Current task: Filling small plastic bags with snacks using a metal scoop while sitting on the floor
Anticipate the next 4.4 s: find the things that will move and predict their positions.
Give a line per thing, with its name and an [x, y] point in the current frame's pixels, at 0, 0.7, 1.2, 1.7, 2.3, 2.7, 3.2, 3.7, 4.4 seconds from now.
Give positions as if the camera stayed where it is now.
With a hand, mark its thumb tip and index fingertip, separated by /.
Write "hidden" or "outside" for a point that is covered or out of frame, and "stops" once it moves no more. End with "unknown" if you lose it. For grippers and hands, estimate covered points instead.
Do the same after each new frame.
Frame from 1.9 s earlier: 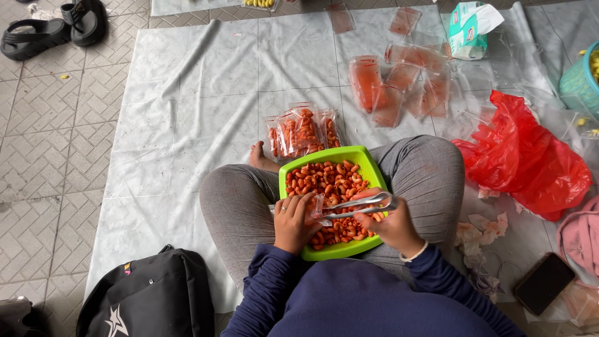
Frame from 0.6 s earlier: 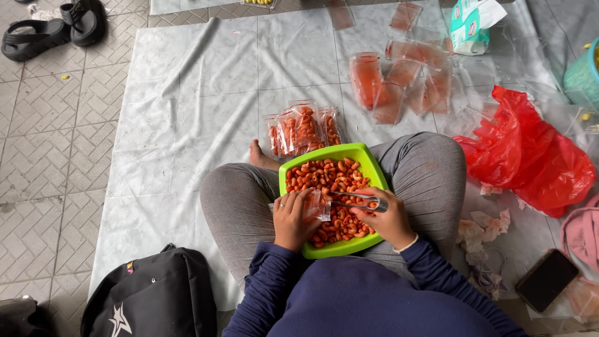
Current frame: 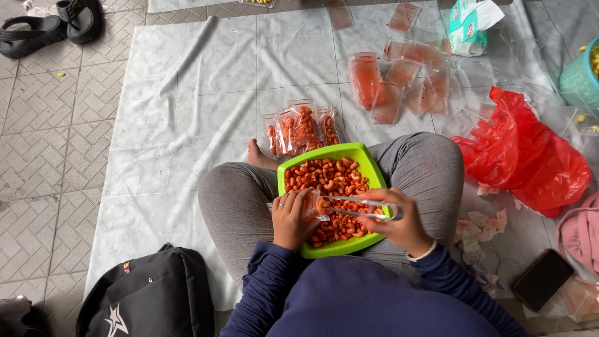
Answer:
metal tongs: [363, 208] [395, 185] [361, 213] [368, 201] [361, 200] [342, 203] [404, 190] [360, 207] [378, 194]
right hand: [357, 218]/[360, 195] [393, 192]/[397, 173] [353, 222]/[357, 204] [358, 212]/[363, 194] [353, 212]/[358, 194] [330, 215]/[333, 196] [398, 197]/[405, 181] [355, 215]/[356, 199] [375, 201]/[377, 185]

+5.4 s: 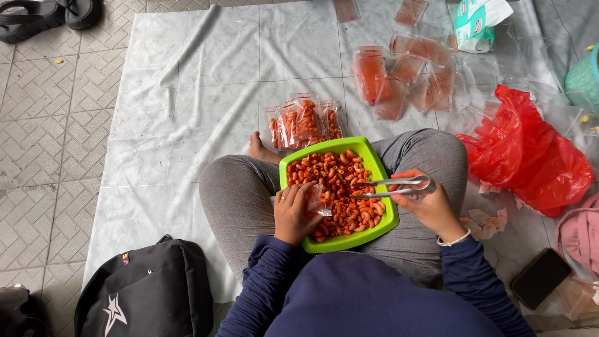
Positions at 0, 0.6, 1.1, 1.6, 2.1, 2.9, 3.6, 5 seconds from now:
metal tongs: [395, 188] [360, 200] [388, 187] [354, 194] [386, 183] [369, 190] [376, 186] [376, 186]
small clear zip bag: [314, 199] [315, 200] [314, 199] [314, 200] [313, 200] [320, 210] [328, 222] [344, 218]
left hand: [325, 213]/[314, 184] [325, 213]/[314, 184] [324, 212]/[314, 184] [329, 211]/[314, 183] [324, 213]/[311, 183] [314, 192]/[326, 179] [334, 205]/[329, 192] [339, 201]/[349, 200]
right hand: [390, 199]/[394, 179] [354, 209]/[357, 194] [381, 197]/[386, 180] [343, 206]/[344, 188] [390, 190]/[388, 172] [389, 192]/[389, 176] [341, 205]/[344, 206] [358, 200]/[363, 207]

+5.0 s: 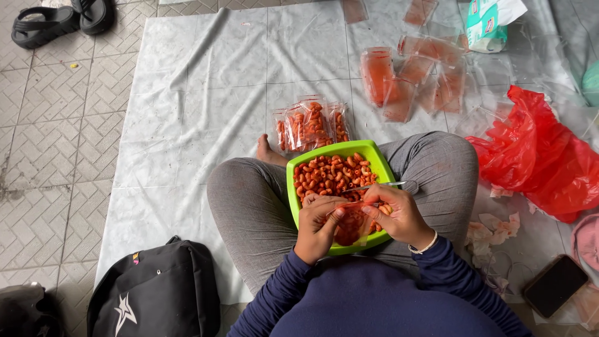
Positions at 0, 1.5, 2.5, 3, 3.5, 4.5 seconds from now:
small clear zip bag: [348, 221] [280, 127] stops
small clear zip bag: [398, 101] [398, 101] [398, 101] [405, 98] [411, 94] [341, 211]
left hand: [343, 204]/[354, 203] [273, 124]/[273, 121] [296, 138]/[304, 129] [298, 134]/[307, 126] [291, 139]/[296, 133] [316, 192]/[342, 160]
right hand: [363, 203]/[367, 210] [417, 154]/[414, 153] [405, 102]/[424, 89] [418, 99]/[421, 98] [422, 98]/[426, 96] [350, 202]/[346, 197]

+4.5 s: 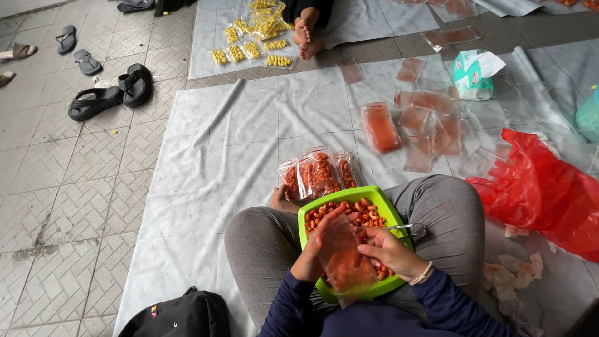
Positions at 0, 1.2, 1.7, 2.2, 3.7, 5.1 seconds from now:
small clear zip bag: [344, 257] [327, 245] [333, 254] [340, 252] [361, 254] [346, 241]
left hand: [319, 239]/[344, 208] [362, 286]/[332, 208] [370, 280]/[343, 219] [377, 291]/[350, 217] [375, 280]/[361, 221] [360, 249]/[350, 223]
right hand: [355, 248]/[352, 243] [355, 246]/[351, 246] [344, 248]/[339, 250] [347, 246]/[343, 253] [364, 254]/[364, 258] [419, 256]/[417, 223]

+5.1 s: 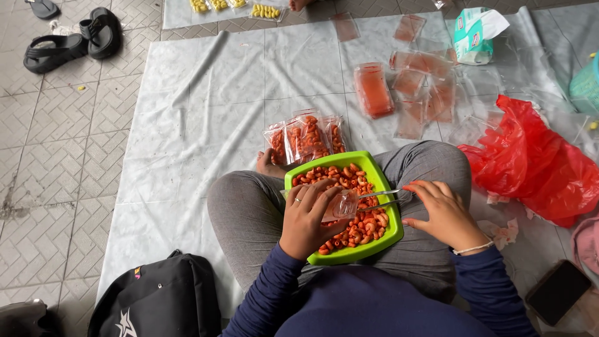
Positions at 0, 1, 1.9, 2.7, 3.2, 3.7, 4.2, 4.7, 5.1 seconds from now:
metal tongs: [379, 199] [399, 193] [328, 218] [382, 183] [366, 195] [387, 188] [352, 200] [365, 193] [381, 237]
small clear zip bag: [335, 206] [313, 212] [294, 223] [315, 208] stops
left hand: [348, 215]/[339, 188] [328, 217]/[316, 196] [336, 236]/[327, 193] [321, 228]/[304, 189] [320, 222]/[303, 192] [319, 224]/[304, 194] [323, 229]/[308, 197] [318, 226]/[304, 194] [318, 228]/[304, 194]
right hand: [405, 222]/[406, 190] [435, 202]/[436, 185] [326, 228]/[331, 212] [398, 182]/[407, 172] [365, 200]/[368, 188] [395, 186]/[394, 177] [352, 206]/[350, 193] [370, 199]/[366, 183] [378, 253]/[372, 233]

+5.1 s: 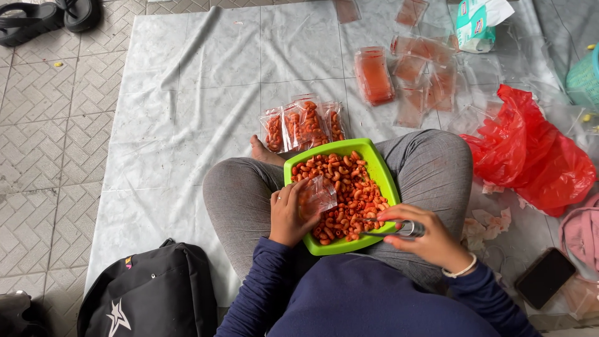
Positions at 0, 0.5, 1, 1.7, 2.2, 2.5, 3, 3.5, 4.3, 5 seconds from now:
metal tongs: [393, 227] [377, 238] [363, 221] [393, 189] [348, 199] [393, 192] [397, 194] [378, 188] [365, 199] [415, 195]
left hand: [320, 216]/[306, 182] [320, 209]/[306, 181] [322, 214]/[308, 180] [322, 215]/[307, 181] [326, 220]/[316, 187] [324, 218]/[311, 183] [322, 214]/[309, 181] [322, 214]/[310, 182] [328, 221]/[319, 188] [323, 219]/[314, 185]
right hand: [383, 243]/[378, 222] [372, 249]/[367, 232] [367, 227]/[354, 215] [399, 193]/[398, 182] [334, 211]/[333, 191] [392, 201]/[388, 176] [387, 200]/[397, 185] [362, 195]/[369, 179] [355, 211]/[352, 193] [408, 203]/[413, 187]

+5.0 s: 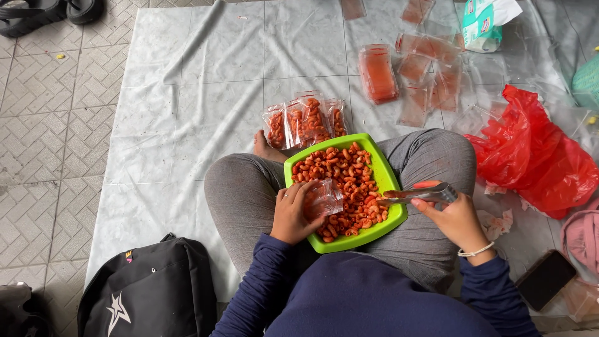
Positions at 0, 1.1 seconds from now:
metal tongs: [418, 195] [382, 194]
right hand: [411, 202]/[416, 186] [376, 199]/[380, 185]

